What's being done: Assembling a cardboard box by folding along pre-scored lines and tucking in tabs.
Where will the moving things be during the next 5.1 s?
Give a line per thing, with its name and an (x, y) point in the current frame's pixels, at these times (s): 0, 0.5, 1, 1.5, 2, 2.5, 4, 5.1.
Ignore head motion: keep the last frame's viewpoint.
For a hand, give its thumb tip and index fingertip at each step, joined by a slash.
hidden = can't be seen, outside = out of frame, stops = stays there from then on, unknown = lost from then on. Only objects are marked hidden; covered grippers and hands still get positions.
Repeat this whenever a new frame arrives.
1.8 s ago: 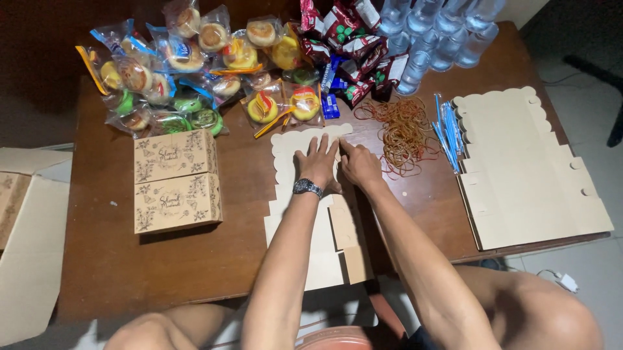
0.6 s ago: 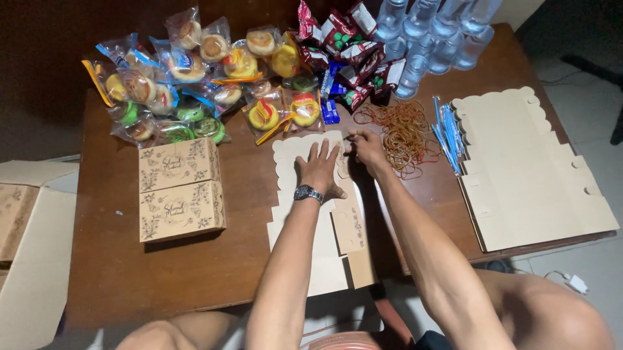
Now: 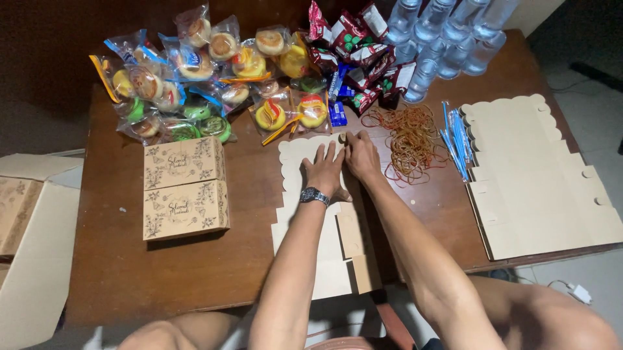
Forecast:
brown cardboard box blank: (324, 214) (323, 213) (322, 213) (324, 215) (323, 227) (318, 220) (321, 212) (320, 213)
left hand: (349, 200)/(343, 151) (346, 199)/(344, 153) (345, 198)/(344, 154) (345, 198)/(345, 152) (309, 251)/(294, 237) (300, 293)/(275, 274) (325, 296)/(319, 269) (326, 287)/(316, 260)
right hand: (348, 146)/(345, 136) (347, 152)/(346, 137) (346, 152)/(344, 137) (354, 175)/(350, 161) (357, 246)/(358, 224) (331, 291)/(337, 261) (329, 274)/(328, 252) (329, 275)/(328, 252)

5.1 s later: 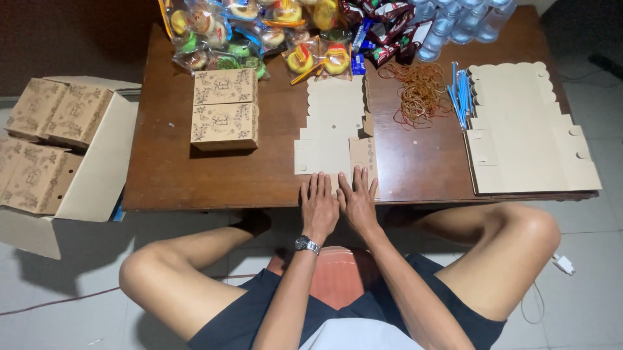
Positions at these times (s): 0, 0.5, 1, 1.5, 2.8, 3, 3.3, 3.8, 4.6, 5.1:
left hand: (335, 196)/(328, 176) (334, 209)/(331, 196) (322, 195)/(298, 172) (326, 195)/(327, 161) (329, 166)/(325, 150) (329, 164)/(326, 147) (329, 162)/(327, 144) (332, 173)/(327, 154) (333, 171)/(328, 155) (332, 159)/(326, 142)

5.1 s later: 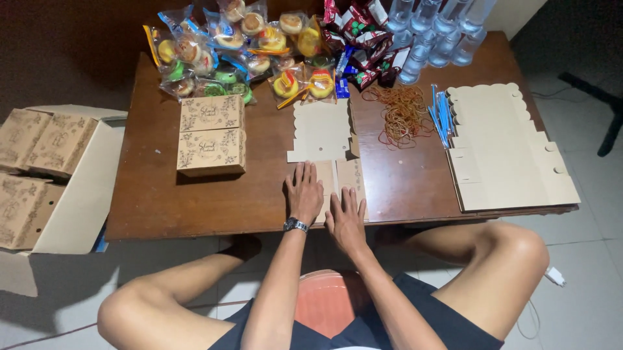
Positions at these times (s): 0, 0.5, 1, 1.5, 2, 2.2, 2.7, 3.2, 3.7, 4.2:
left hand: (320, 182)/(314, 166) (322, 208)/(316, 190) (322, 196)/(309, 182) (324, 188)/(296, 166) (321, 190)/(313, 159) (321, 190)/(317, 159) (318, 179)/(310, 161) (316, 162)/(310, 147) (315, 179)/(311, 162) (318, 183)/(312, 164)
right hand: (326, 213)/(331, 195) (326, 213)/(332, 194) (327, 213)/(333, 196) (326, 213)/(332, 177) (331, 204)/(331, 162) (333, 206)/(324, 160) (332, 210)/(322, 164) stops

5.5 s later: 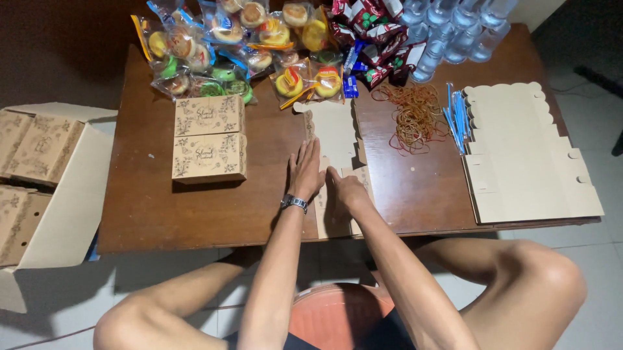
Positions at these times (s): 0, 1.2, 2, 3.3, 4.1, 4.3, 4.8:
left hand: (323, 173)/(317, 140) (319, 167)/(310, 117) (324, 169)/(314, 147) (324, 173)/(308, 118) (321, 174)/(311, 118) (312, 160)/(311, 116) (308, 155)/(311, 115)
right hand: (336, 221)/(327, 170) (336, 221)/(327, 169) (339, 203)/(324, 165) (338, 217)/(330, 164) (341, 209)/(328, 166) (340, 210)/(329, 166) (338, 214)/(328, 167)

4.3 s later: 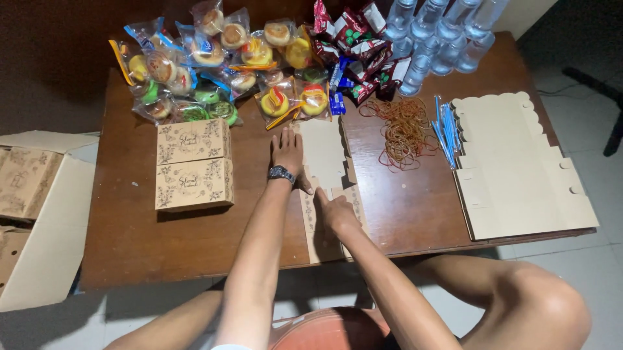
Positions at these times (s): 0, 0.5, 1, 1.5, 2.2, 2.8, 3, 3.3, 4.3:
left hand: (301, 180)/(298, 135) (297, 174)/(298, 133) (307, 186)/(298, 137) (298, 177)/(300, 134) (323, 168)/(300, 133) (304, 138)/(302, 119) (302, 138)/(303, 116) (301, 138)/(303, 131) (304, 127)/(304, 122)
right hand: (330, 234)/(317, 187) (329, 236)/(317, 188) (331, 236)/(317, 187) (330, 232)/(317, 186) (343, 126)/(343, 127) (344, 129)/(343, 112) (342, 129)/(342, 114) (347, 128)/(344, 118) (348, 130)/(345, 120)

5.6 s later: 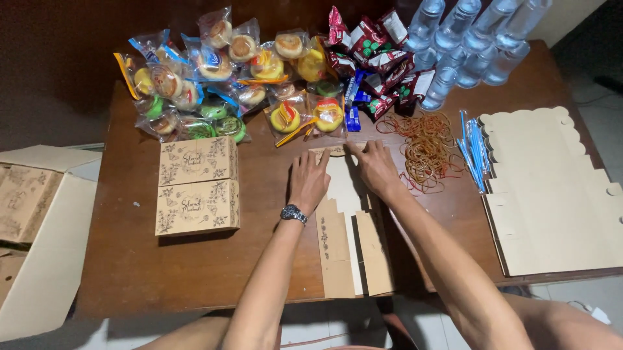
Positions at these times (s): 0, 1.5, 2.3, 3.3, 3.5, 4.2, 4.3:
left hand: (324, 172)/(326, 150) (337, 168)/(333, 150) (321, 170)/(312, 148) (349, 280)/(336, 245) (354, 279)/(351, 245) (328, 273)/(332, 251) (329, 272)/(330, 255)
right hand: (363, 161)/(349, 146) (343, 167)/(339, 147) (361, 154)/(362, 150) (368, 283)/(369, 249) (365, 266)/(366, 236) (392, 263)/(384, 247) (391, 258)/(385, 245)

